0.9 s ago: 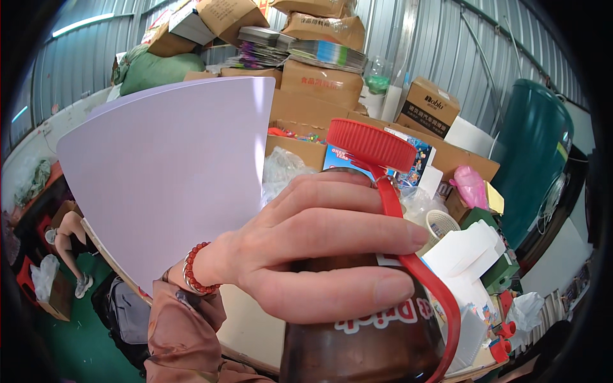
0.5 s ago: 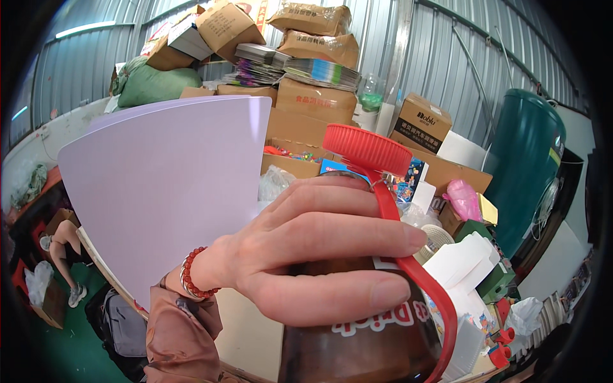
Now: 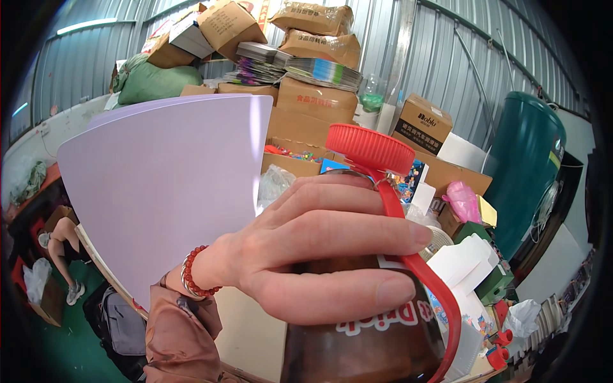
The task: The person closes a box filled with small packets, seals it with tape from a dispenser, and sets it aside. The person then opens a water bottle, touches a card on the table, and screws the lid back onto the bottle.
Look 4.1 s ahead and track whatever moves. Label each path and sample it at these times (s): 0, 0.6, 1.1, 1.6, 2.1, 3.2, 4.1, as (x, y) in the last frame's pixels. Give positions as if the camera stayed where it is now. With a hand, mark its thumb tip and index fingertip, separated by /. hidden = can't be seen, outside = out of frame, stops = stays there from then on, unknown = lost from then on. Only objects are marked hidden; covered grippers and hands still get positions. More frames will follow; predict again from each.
brown water bottle with red lid: (361, 289) (328, 320) (302, 373) (297, 368) (295, 355) (291, 355) (287, 362)
left hand: (381, 318)/(411, 284) (322, 338)/(333, 283) outside/(315, 361) (293, 382)/(305, 355) (281, 367)/(296, 341) (279, 368)/(293, 340) (273, 369)/(290, 347)
right hand: (403, 333)/(411, 331) (389, 339)/(387, 335) (364, 336)/(342, 325) (296, 363)/(311, 339) (310, 356)/(320, 332) (309, 352)/(312, 352) (298, 364)/(310, 362)

